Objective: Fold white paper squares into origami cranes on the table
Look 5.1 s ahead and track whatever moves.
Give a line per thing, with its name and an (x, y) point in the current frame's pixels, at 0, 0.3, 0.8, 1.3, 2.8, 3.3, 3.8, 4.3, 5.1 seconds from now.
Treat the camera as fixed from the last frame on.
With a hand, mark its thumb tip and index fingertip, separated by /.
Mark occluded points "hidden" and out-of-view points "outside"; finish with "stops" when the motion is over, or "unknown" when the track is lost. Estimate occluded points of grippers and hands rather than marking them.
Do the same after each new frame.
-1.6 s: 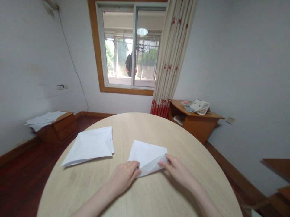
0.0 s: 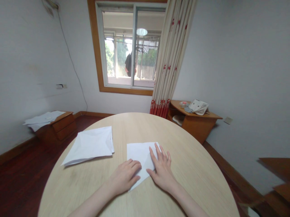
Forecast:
white paper square: (142, 160) (141, 160) (139, 159) stops
left hand: (139, 177)/(142, 171) (140, 178)/(144, 172) (143, 184)/(146, 171) (143, 183)/(146, 170) (139, 176)/(146, 168) (139, 176)/(145, 168) (139, 176)/(146, 168) (140, 174)/(144, 170) (143, 185)/(145, 165)
right hand: (150, 167)/(149, 148) (151, 164)/(152, 146) (150, 161)/(152, 146) (152, 163)/(153, 152) (152, 178)/(155, 183) (153, 189)/(156, 192) (153, 196)/(156, 198) (148, 176)/(154, 183) (154, 165)/(145, 160)

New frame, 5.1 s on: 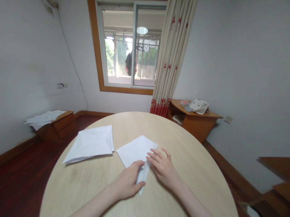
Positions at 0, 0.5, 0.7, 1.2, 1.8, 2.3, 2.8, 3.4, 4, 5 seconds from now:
white paper square: (138, 157) (140, 157) (141, 157) (141, 154) (141, 155) (142, 154) (142, 155) (142, 155) (143, 155) (148, 158)
left hand: (143, 183)/(145, 164) (146, 198)/(148, 167) (146, 204)/(148, 169) (137, 171)/(144, 165) (135, 160)/(135, 148) (137, 168)/(143, 166) (136, 163)/(142, 159) (137, 167)/(142, 159) (136, 168)/(143, 158) (135, 163)/(135, 143)
right hand: (153, 163)/(145, 158) (159, 165)/(156, 171) (159, 167)/(156, 172) (159, 164)/(158, 169) (155, 165)/(156, 168) (151, 165)/(151, 170) (149, 166)/(148, 172) (148, 169)/(149, 171) (148, 167)/(149, 171) (142, 170)/(143, 173)

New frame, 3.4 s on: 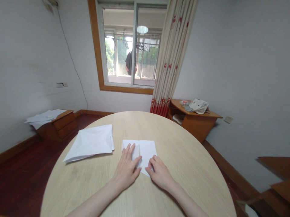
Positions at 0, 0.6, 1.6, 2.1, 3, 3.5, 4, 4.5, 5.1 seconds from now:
white paper square: (142, 154) (142, 154) (147, 157) (148, 157) (148, 159) (148, 159) (148, 158) (147, 157) (145, 157)
left hand: (137, 166)/(142, 158) (135, 167)/(143, 157) (135, 162)/(135, 142) (135, 162)/(135, 143) (134, 162)/(135, 143) (134, 163)/(135, 143) (135, 162)/(136, 143) (135, 160)/(139, 147) (139, 164)/(139, 163)
right hand: (147, 167)/(149, 170) (148, 166)/(149, 170) (142, 169)/(143, 172) (142, 170)/(145, 175) (154, 187)/(157, 190) (158, 194)/(159, 194) (151, 174)/(156, 179) (149, 165)/(147, 164) (147, 165)/(143, 158)

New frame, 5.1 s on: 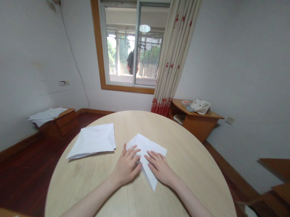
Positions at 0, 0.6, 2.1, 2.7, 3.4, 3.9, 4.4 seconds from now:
white paper square: (146, 156) (144, 155) (148, 152) (148, 151) (149, 150) (149, 150) (147, 152)
left hand: (141, 163)/(141, 162) (144, 171)/(141, 172) (145, 172)/(143, 163) (141, 165)/(142, 166) (140, 162)/(138, 165) (139, 162)/(140, 161) (139, 163)/(143, 162)
right hand: (149, 163)/(144, 157) (148, 163)/(143, 156) (148, 174)/(147, 158) (151, 177)/(148, 159) (162, 163)/(159, 165) (158, 154)/(159, 150) (153, 154)/(156, 144)

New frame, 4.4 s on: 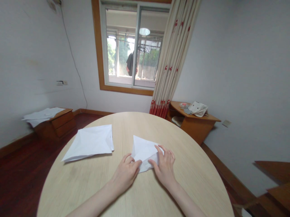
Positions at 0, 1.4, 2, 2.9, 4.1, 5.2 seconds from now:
white paper square: (145, 154) (141, 157) (141, 157) (138, 157) stops
left hand: (137, 166)/(141, 164) (141, 175)/(142, 176) (143, 178)/(144, 169) (141, 173)/(139, 172) (138, 173)/(143, 171) (137, 173)/(143, 172)
right hand: (152, 157)/(155, 146) (149, 163)/(155, 145) (148, 162)/(153, 145) (150, 165)/(153, 169) (150, 167)/(152, 173) (145, 196)/(146, 202)

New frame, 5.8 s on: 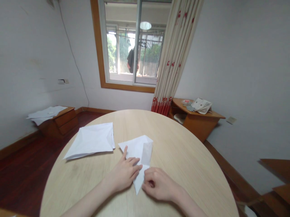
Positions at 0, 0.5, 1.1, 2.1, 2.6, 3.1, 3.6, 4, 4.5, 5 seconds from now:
white paper square: (139, 156) (140, 156) (141, 155) (144, 154) (145, 155) (146, 159) stops
left hand: (139, 170)/(143, 168) (142, 176)/(143, 168) (140, 178)/(148, 168) (141, 167)/(144, 159) (139, 162)/(142, 151) (137, 157)/(141, 147) (136, 166)/(137, 144) (137, 167)/(135, 144) (137, 168)/(135, 145) (138, 168)/(137, 146)
right hand: (146, 185)/(151, 192) (151, 164)/(147, 158) (154, 161)/(155, 164) (155, 163)/(154, 165) (151, 164)/(151, 167) (146, 167)/(146, 171) (147, 169)/(146, 170) (146, 171)/(149, 172) stops

